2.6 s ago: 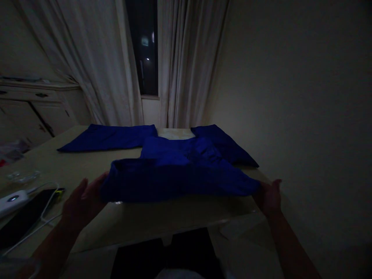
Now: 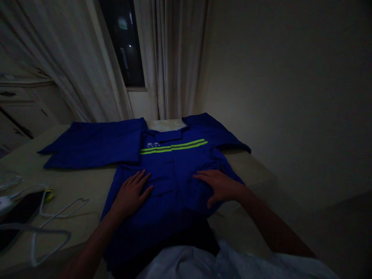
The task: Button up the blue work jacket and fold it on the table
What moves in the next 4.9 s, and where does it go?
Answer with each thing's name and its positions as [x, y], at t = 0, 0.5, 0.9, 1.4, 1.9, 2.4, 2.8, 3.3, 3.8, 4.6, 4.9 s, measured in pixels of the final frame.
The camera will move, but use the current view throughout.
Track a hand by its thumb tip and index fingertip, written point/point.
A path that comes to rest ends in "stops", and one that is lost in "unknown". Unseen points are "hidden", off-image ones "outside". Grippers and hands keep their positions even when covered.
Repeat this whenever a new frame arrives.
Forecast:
left hand: [151, 187]/[150, 174] [152, 187]/[151, 174] [153, 187]/[152, 174] [152, 186]/[152, 174] [152, 187]/[152, 173] [152, 187]/[151, 174] [152, 187]/[152, 174] [151, 186]/[151, 174] [163, 171]/[159, 170] [175, 160]/[175, 159] [173, 159]/[175, 158]
right hand: [209, 202]/[194, 176] [221, 194]/[218, 182] [166, 144]/[167, 145] [167, 136]/[169, 138] [163, 122]/[163, 114] [176, 139]/[175, 133] [176, 139]/[175, 136] [181, 163]/[179, 155] [179, 162]/[178, 157] [179, 158]/[179, 158] [179, 157]/[179, 156]

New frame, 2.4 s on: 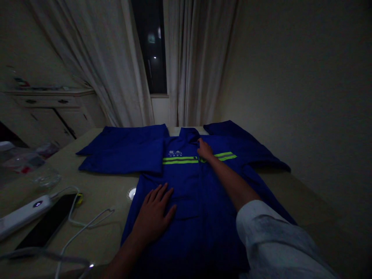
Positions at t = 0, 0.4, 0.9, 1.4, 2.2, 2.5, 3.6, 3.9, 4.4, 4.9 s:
left hand: [174, 206]/[173, 189] [174, 206]/[174, 189] [173, 205]/[173, 189] [186, 188]/[182, 185] [198, 175]/[199, 174] [197, 173]/[198, 172] [196, 173]/[198, 175] [197, 174]/[197, 176] [196, 174]/[196, 175] [193, 175]/[198, 172]
right hand: [199, 150]/[198, 143] [199, 150]/[197, 146] [206, 180]/[203, 170] [203, 178]/[202, 171] [204, 174]/[203, 173] stops

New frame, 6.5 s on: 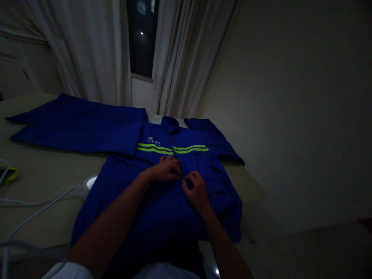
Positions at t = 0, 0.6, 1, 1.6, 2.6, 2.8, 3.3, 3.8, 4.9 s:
left hand: [178, 179]/[179, 178] [177, 180]/[178, 181] [178, 180]/[179, 179] [171, 171]/[175, 173] [171, 178]/[183, 181] [177, 186]/[186, 189] [183, 190]/[182, 195] [185, 193]/[178, 195] [177, 199]/[178, 201]
right hand: [184, 180]/[183, 180] [186, 180]/[184, 179] [185, 179]/[184, 179] [178, 176]/[178, 176] [189, 215]/[188, 210] [187, 208]/[190, 208] [191, 194]/[187, 191] [187, 196]/[186, 196] [187, 197]/[185, 198]

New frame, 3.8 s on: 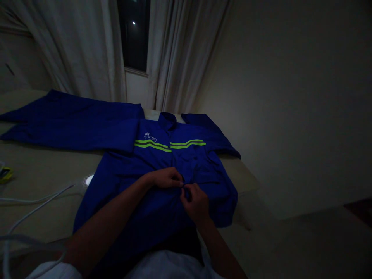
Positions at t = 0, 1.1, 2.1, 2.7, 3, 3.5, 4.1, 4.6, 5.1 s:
left hand: [183, 186]/[176, 189] [175, 192]/[176, 194] [176, 192]/[177, 194] [174, 192]/[176, 195] [174, 192]/[179, 195] [173, 191]/[177, 193] [176, 190]/[178, 191] [175, 191]/[178, 193] [179, 191]/[176, 191]
right hand: [184, 189]/[183, 189] [185, 190]/[183, 191] [186, 192]/[185, 193] [187, 193]/[184, 194] [187, 196]/[185, 196] [185, 191]/[185, 192] stops

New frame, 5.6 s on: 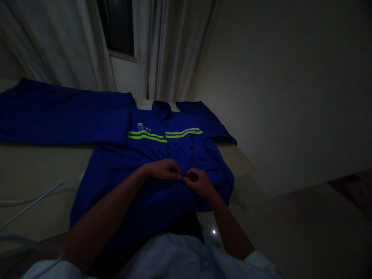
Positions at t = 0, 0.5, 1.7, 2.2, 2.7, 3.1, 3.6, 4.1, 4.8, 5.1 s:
left hand: [180, 179]/[174, 179] [179, 186]/[175, 181] [176, 185]/[176, 180] stops
right hand: [183, 179]/[185, 179] [181, 180]/[185, 179] [182, 181]/[185, 181] [182, 181]/[184, 181] [183, 184]/[183, 184] [184, 184]/[183, 182] [182, 186]/[180, 185] [184, 183]/[183, 183] stops

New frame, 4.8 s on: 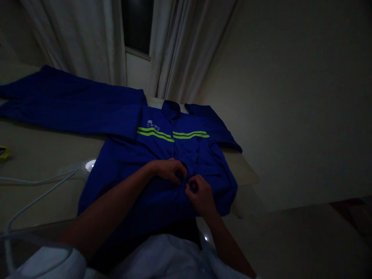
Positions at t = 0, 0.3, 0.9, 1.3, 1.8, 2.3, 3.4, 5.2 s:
left hand: [178, 184]/[183, 181] [178, 184]/[182, 182] [178, 185]/[183, 182] [178, 184]/[182, 181] [178, 184]/[180, 182] [179, 184]/[181, 182] [187, 168]/[186, 170] [170, 124]/[170, 119]
right hand: [189, 185]/[188, 185] [189, 185]/[189, 186] [187, 185]/[190, 188] [186, 185]/[189, 186] [185, 187]/[188, 186] [186, 186]/[189, 187] [199, 208]/[198, 204] [173, 140]/[177, 137]

